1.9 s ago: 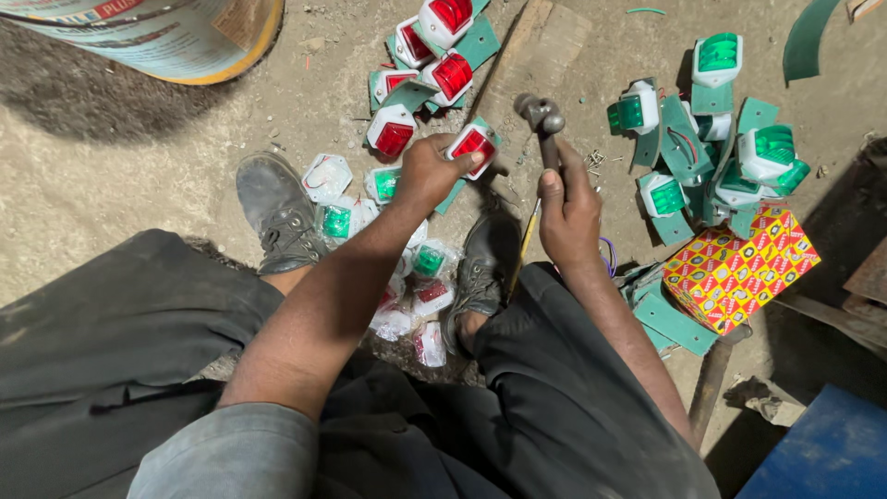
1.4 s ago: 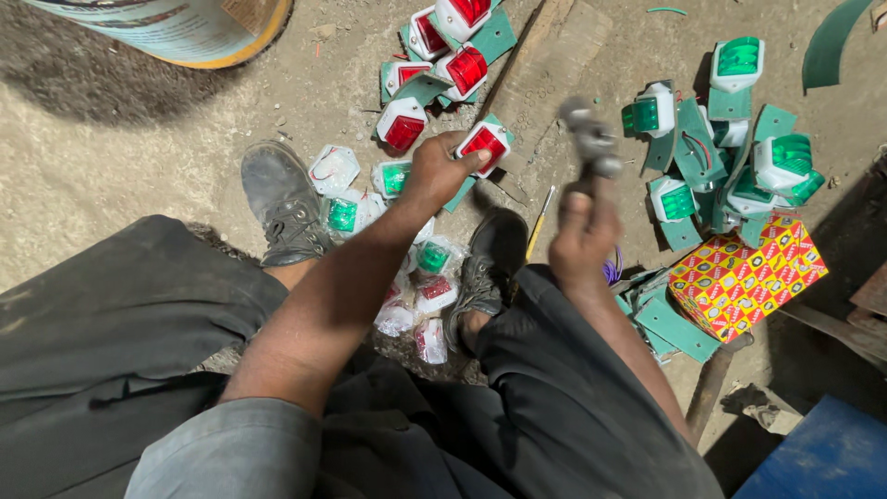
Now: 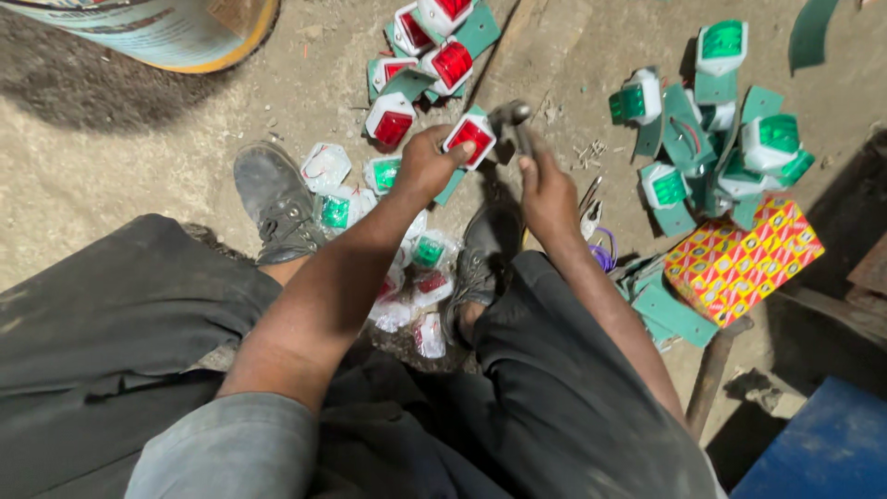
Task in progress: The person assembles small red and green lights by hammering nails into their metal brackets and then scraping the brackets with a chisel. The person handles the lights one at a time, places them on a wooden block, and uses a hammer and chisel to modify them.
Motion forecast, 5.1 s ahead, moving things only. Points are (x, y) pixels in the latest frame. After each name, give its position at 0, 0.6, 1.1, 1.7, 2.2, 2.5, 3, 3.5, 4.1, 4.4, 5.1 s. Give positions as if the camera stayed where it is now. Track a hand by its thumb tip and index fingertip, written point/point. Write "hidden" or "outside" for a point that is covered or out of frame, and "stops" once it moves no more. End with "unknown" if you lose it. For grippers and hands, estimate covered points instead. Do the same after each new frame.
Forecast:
red light mounted on green bracket: (467, 143) (478, 157) (493, 161) (474, 137) (471, 141) (470, 148) (472, 148) (474, 141) stops
small ball-peen hammer: (523, 134) hidden hidden (527, 229) (527, 229) (527, 229) (527, 229) hidden hidden hidden (557, 192)
left hand: (469, 150)/(465, 138) (470, 157)/(467, 133) (477, 178)/(467, 157) (467, 155)/(456, 139) (468, 160)/(454, 129) (469, 161)/(457, 130) (469, 158)/(457, 132) (471, 155)/(453, 130) (471, 154)/(452, 130) (471, 154)/(452, 130) (477, 158)/(454, 133)
right hand: (523, 160)/(534, 128) (513, 196)/(521, 178) (531, 149)/(546, 120) (626, 164)/(628, 161) (551, 154)/(550, 128) (504, 144)/(493, 112) (493, 170)/(491, 115) (514, 132)/(517, 121) (496, 141)/(490, 129) (498, 141)/(494, 124) (549, 223)/(556, 204)

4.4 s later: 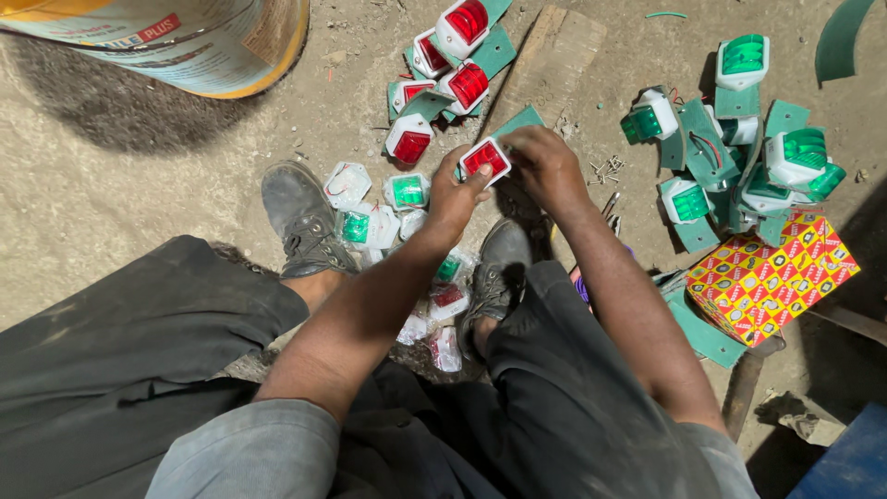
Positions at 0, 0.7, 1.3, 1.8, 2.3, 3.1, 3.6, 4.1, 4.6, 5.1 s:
red light mounted on green bracket: (489, 158) (492, 155) (493, 155) (491, 154) (492, 156) (496, 164) (483, 144) (477, 117) (471, 86) (464, 53)
small ball-peen hammer: hidden (571, 204) (531, 154) (542, 149) (562, 147) (567, 153) (573, 224) (566, 245) (560, 248) (551, 250)
red light with white housing: (401, 298) (401, 298) (401, 298) (401, 298) (401, 298) (401, 298) (401, 298) (401, 298) (398, 281) (444, 230)
clear plastic wrapper: hidden hidden hidden hidden hidden hidden hidden (392, 290) (388, 270) (421, 222)
left hand: (486, 168)/(469, 145) (492, 172)/(470, 148) (500, 169)/(473, 143) (496, 170)/(471, 149) (493, 170)/(471, 146) (497, 165)/(479, 140) (473, 150)/(454, 126) unknown
right hand: (512, 155)/(508, 140) (563, 235)/(570, 216) (540, 182)/(546, 147) (548, 179)/(556, 143) (560, 180)/(575, 141) (558, 179)/(574, 140) (567, 247)/(585, 223) (553, 249)/(560, 234) (525, 246)/(529, 230) (445, 263)/(450, 215)

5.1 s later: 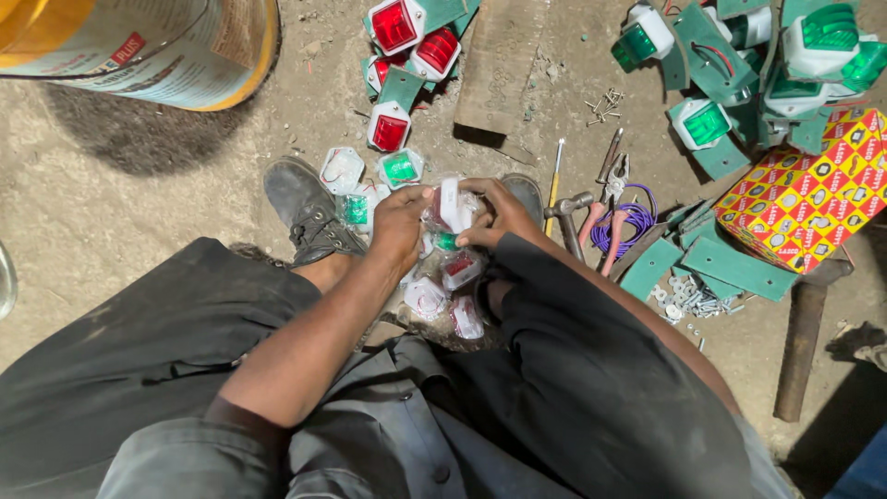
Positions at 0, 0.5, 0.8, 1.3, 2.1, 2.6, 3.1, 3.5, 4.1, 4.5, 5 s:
red light with white housing: (449, 207) (476, 179) (489, 194) (495, 195) (499, 209) (502, 220) (498, 230) (459, 239) (488, 232) hidden hidden
curved green bracket: (649, 269) (649, 269) (649, 269) (649, 269) (649, 269) (649, 269) (649, 269) (660, 261) (625, 206) (522, 180) (518, 182)
clear plastic wrapper: (445, 211) (450, 192) (467, 211) hidden hidden hidden hidden hidden hidden hidden hidden
left hand: (429, 193)/(435, 191) (436, 175)/(442, 178) (463, 181)/(460, 193) (253, 144)/(255, 142) (492, 213)/(499, 194) (497, 215)/(501, 206) (512, 206)/(513, 206) (481, 193)/(483, 196) (516, 201)/(519, 200) (521, 181)/(517, 180) (511, 179)/(503, 155)
right hand: (461, 242)/(459, 194) (499, 200)/(496, 190) (501, 200)/(490, 172) (498, 213)/(490, 192) (502, 235)/(506, 205) (506, 234)/(505, 213) (528, 227)/(525, 222) (639, 274)/(682, 273) (618, 234)/(642, 210) (529, 205)/(539, 174) (526, 206)/(535, 176)

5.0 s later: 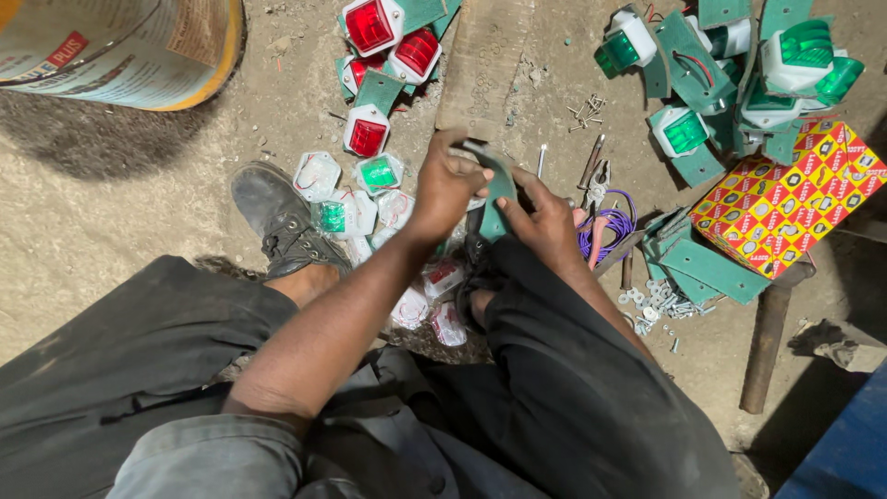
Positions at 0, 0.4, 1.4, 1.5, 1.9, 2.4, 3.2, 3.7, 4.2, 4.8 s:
red light with white housing: hidden hidden (476, 183) (476, 182) (484, 179) (486, 186) (499, 192) (494, 186) (491, 180) (485, 166)
curved green bracket: (495, 190) (490, 202) (493, 202) (493, 200) (489, 202) (482, 221) (477, 237) (471, 232) (472, 228) (472, 200)
left hand: (486, 176)/(478, 150) (489, 199)/(491, 180) (493, 201)/(487, 163) (489, 200)/(487, 161) (486, 196)/(489, 146) (493, 202)/(495, 157) (498, 195)/(506, 168) (496, 199)/(496, 162) (495, 192)/(498, 159) (487, 175)/(488, 140)
right hand: (503, 204)/(511, 172) (505, 200)/(500, 191) (528, 166)/(531, 157) (517, 174)/(517, 164) (520, 193)/(535, 147) (475, 222)/(505, 151) (477, 222)/(519, 154) (475, 218)/(511, 151) (476, 211)/(509, 143) (492, 197)/(527, 138)

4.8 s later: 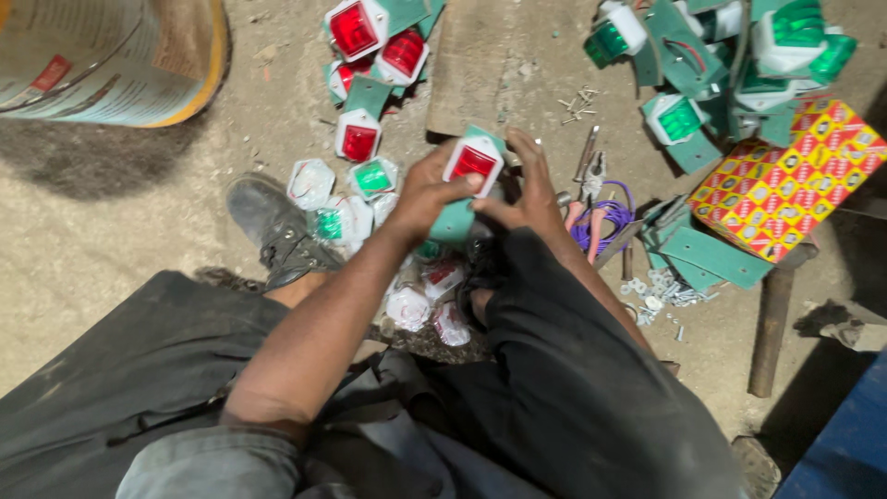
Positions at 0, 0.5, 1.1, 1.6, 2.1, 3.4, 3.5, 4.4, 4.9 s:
small ball-peen hammer: (554, 204) (554, 204) (554, 204) hidden hidden hidden hidden (554, 203) (489, 122)
red light with white housing: (474, 166) (452, 127) (452, 126) (452, 123) (454, 121) (460, 122) stops
curved green bracket: (460, 205) (443, 166) (444, 164) (445, 164) (447, 166) stops
small nail: hidden hidden (581, 96) (479, 99) (481, 96) hidden hidden hidden hidden
left hand: (476, 176)/(475, 140) (462, 138)/(446, 101) (459, 132)/(440, 114) (457, 127)/(439, 113) (460, 128)/(444, 115) (468, 132)/(444, 119) (467, 131)/(444, 118) (459, 127)/(441, 114) (461, 128)/(443, 120)
right hand: (482, 197)/(515, 136) (579, 114)/(589, 105) (575, 102)/(583, 95) (483, 102)/(481, 94) (488, 96)/(485, 90) (474, 102)/(474, 95) (473, 101)/(475, 95) (568, 214)/(574, 204) (504, 148)/(507, 121)

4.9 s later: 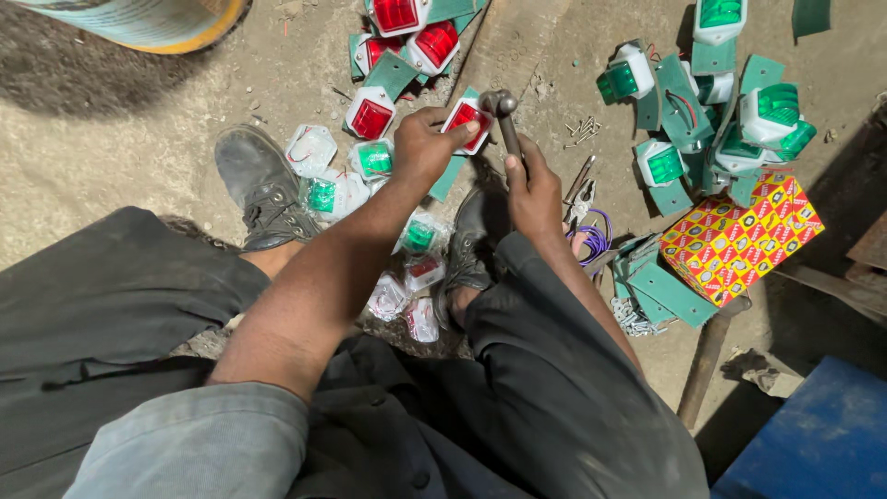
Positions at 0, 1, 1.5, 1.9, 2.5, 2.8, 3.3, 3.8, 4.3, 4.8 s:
small ball-peen hammer: (507, 128) (579, 108) (539, 121) (550, 159) hidden hidden hidden (536, 182) hidden hidden
red light with white housing: (467, 126) (471, 129) (469, 134) (468, 130) (466, 130) (462, 168) (460, 169) (455, 156) (450, 141) (449, 139)
curved green bracket: (450, 168) (455, 173) (452, 177) (448, 171) (507, 137) (497, 145) (499, 145) (479, 122) (478, 105) (478, 110)
left hand: (474, 127)/(455, 116) (477, 133)/(459, 119) (479, 135)/(460, 122) (473, 128)/(453, 107) (457, 143)/(454, 123) (465, 167)/(455, 120) (469, 176)/(473, 146) (471, 156)/(460, 141) (467, 141)/(456, 121) (465, 142)/(453, 126)
right hand: (513, 156)/(520, 131) (556, 143)/(586, 97) (537, 151)/(536, 125) (542, 190)/(562, 160) (523, 144)/(524, 132) (525, 147)/(526, 140) (543, 127)/(528, 120) (468, 182)/(460, 193) (494, 162)/(511, 130) (472, 155)/(487, 95)

